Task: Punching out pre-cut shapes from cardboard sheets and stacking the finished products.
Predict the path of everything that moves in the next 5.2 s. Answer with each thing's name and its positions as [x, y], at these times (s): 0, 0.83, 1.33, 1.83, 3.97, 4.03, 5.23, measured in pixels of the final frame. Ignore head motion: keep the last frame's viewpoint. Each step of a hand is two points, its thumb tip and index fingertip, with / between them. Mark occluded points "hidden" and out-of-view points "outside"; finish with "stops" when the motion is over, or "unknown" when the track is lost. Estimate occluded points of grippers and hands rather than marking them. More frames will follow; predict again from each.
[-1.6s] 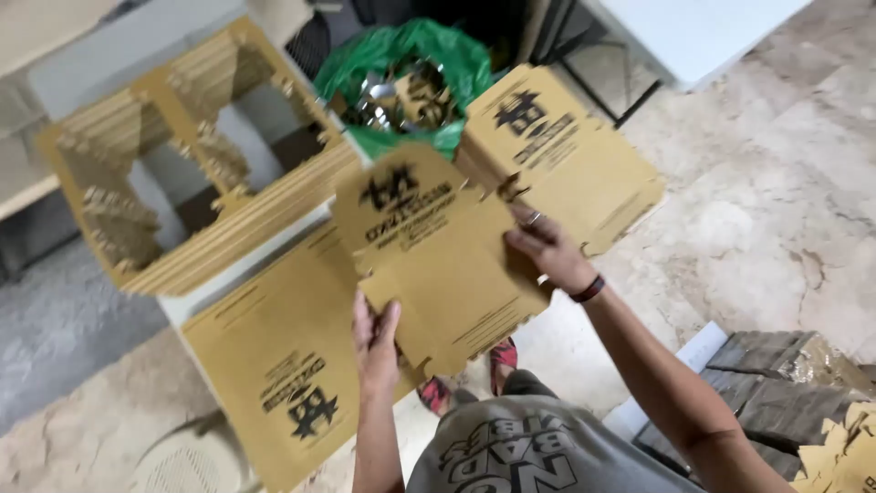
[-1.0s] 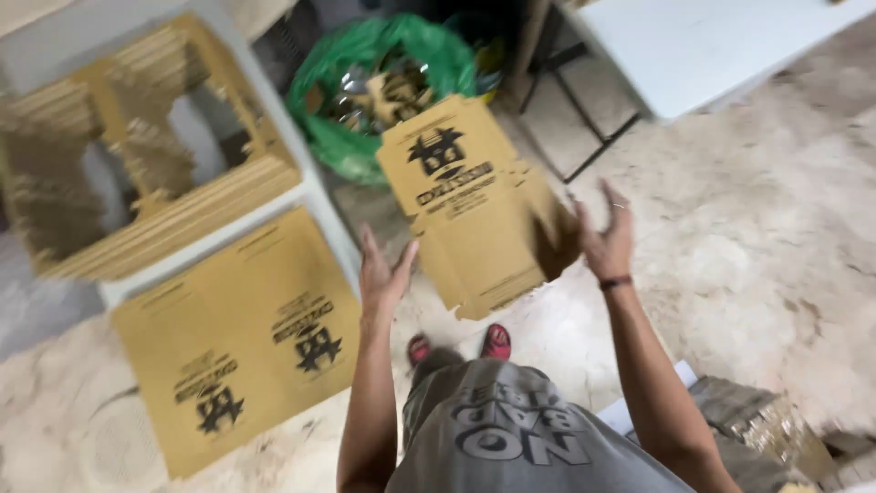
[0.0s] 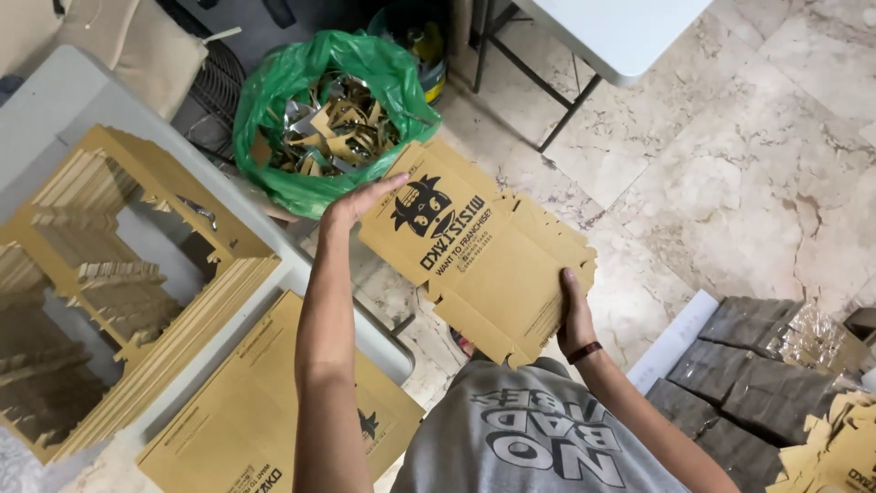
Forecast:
stack of printed cardboard box cutouts: [482, 255] [543, 278] [537, 293] [593, 220] outside stops
stack of printed cardboard box cutouts: hidden [465, 216] [465, 216] [465, 216] [465, 216] [465, 216] [445, 237]
left hand: [416, 168]/[405, 176] [444, 295]/[414, 308] [442, 332]/[427, 318] unknown
right hand: [565, 263]/[566, 263] [614, 188]/[593, 196] [614, 203]/[584, 219] [651, 123]/[619, 140] unknown

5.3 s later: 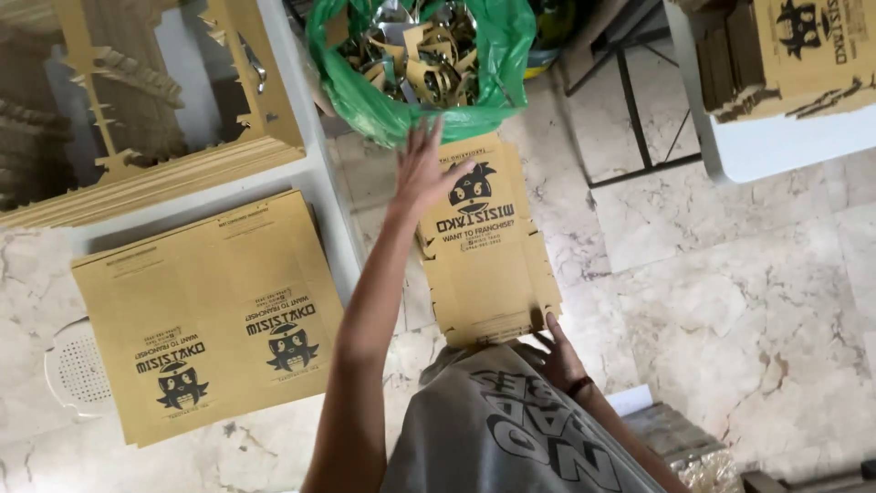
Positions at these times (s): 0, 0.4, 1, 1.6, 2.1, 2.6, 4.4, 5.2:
stack of printed cardboard box cutouts: [482, 244] [500, 249] [501, 286] [508, 291] [707, 316] outside outside outside
stack of printed cardboard box cutouts: hidden hidden [479, 211] [479, 211] [479, 211] [479, 211] [479, 211] [466, 238]
left hand: [476, 161]/[439, 116] [495, 183]/[459, 148] [465, 226]/[428, 215] [431, 268]/[400, 251] [548, 314]/[505, 294] [817, 215]/[739, 201] [609, 205]/[555, 210] [456, 296]/[421, 284]
right hand: [546, 304]/[546, 315] [539, 304]/[515, 309] [565, 307]/[560, 306] [575, 280]/[563, 281] [693, 259]/[661, 250] outside [847, 97]/[819, 95] [513, 287]/[511, 294]

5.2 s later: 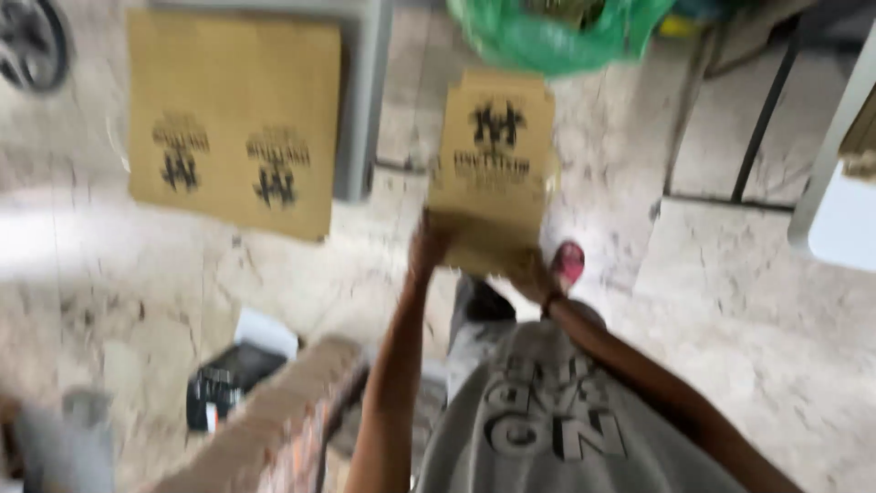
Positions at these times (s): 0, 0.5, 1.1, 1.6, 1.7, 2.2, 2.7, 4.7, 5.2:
stack of printed cardboard box cutouts: [490, 171] [494, 166] [499, 170] [488, 219] [489, 219] [517, 249] outside hidden outside
thin stack of printed cardboard box cutouts: hidden hidden hidden [505, 130] [505, 130] [505, 130] [505, 130] [494, 174] [479, 175]
left hand: [452, 222]/[426, 194] [482, 123]/[458, 69] [516, 110]/[507, 79] [461, 160]/[439, 141] [460, 156]/[439, 142] [441, 186]/[458, 199] outside [483, 133]/[490, 90] [489, 110]/[499, 88]
right hand: [510, 244]/[508, 250] [513, 262]/[507, 263] [522, 241]/[503, 238] [556, 249]/[555, 259] [561, 250]/[560, 258] [621, 257]/[603, 258] outside [812, 415]/[855, 432] unknown

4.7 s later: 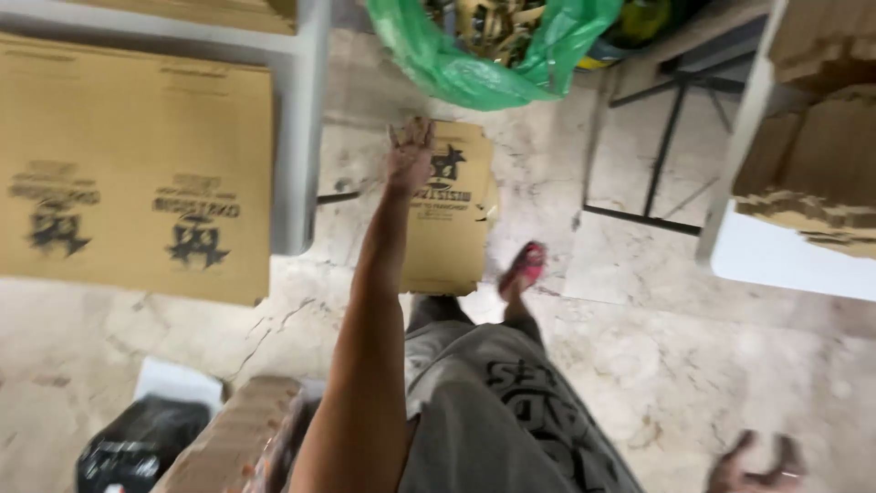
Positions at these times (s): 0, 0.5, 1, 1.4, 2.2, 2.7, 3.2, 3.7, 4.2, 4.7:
thin stack of printed cardboard box cutouts: [442, 210] [425, 210] [440, 203] [553, 239] outside outside outside outside hidden hidden
left hand: [428, 169]/[433, 126] [431, 145]/[440, 123] [436, 165]/[435, 152] [532, 195]/[510, 180] outside outside outside [530, 288]/[532, 275] [417, 336]/[423, 319] [247, 399]/[244, 382]

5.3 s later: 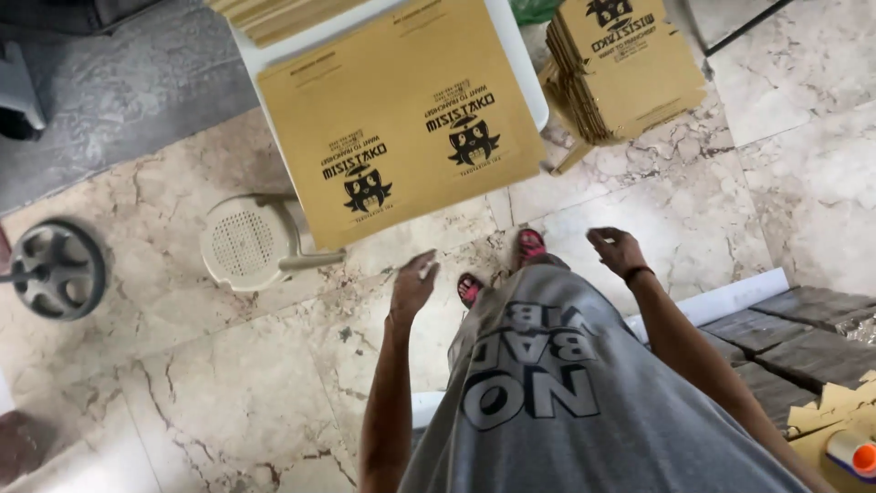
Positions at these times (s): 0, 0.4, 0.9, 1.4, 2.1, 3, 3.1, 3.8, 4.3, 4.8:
large pre-cut cardboard sheets with two logos: [400, 116] [397, 107] [397, 117] [391, 113] [409, 121] [404, 129] [400, 129] [389, 140] [392, 145] [395, 143]
left hand: [436, 266]/[432, 251] [334, 230]/[321, 221] [311, 234]/[298, 222] [319, 241]/[298, 223] [506, 205]/[511, 148] [390, 82]/[390, 62] [375, 89]/[374, 72] [385, 102]/[374, 85] [394, 98]/[394, 88] [390, 98]/[395, 77]
right hand: [585, 234]/[593, 234] [536, 142]/[548, 147] [510, 185]/[518, 189] [508, 199]/[513, 199] [507, 214]/[519, 219] [543, 208]/[570, 202] [540, 209]/[554, 202] [535, 211]/[548, 205] [534, 224]/[550, 219] [534, 217]/[546, 212]

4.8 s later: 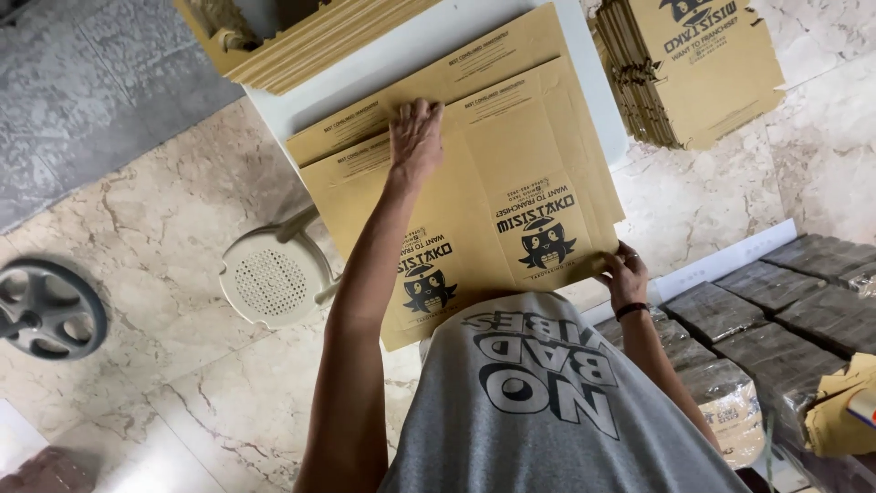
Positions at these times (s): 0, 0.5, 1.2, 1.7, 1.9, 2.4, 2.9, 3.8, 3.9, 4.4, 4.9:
large pre-cut cardboard sheets with two logos: [463, 205] [466, 213] [463, 211] [451, 177] [466, 170] [468, 170] [471, 167] [463, 178] [459, 186] [469, 189] [469, 215]
left hand: [437, 138]/[439, 112] [321, 179]/[318, 172] [298, 189]/[302, 175] [256, 182]/[251, 153] [306, 147]/[310, 121] [318, 149]/[314, 131] [314, 149]/[312, 129] [290, 171]/[312, 145] [284, 181]/[300, 156] [357, 140]/[354, 117] [430, 122]/[443, 103]
right hand: [607, 254]/[614, 242] [599, 244]/[603, 244] [602, 239]/[606, 225] [627, 225]/[629, 210] [616, 205]/[622, 191] [618, 199]/[620, 191] [616, 204]/[618, 191] [605, 208]/[611, 201] [606, 210]/[613, 203] [599, 227]/[620, 216] [618, 240]/[627, 244]

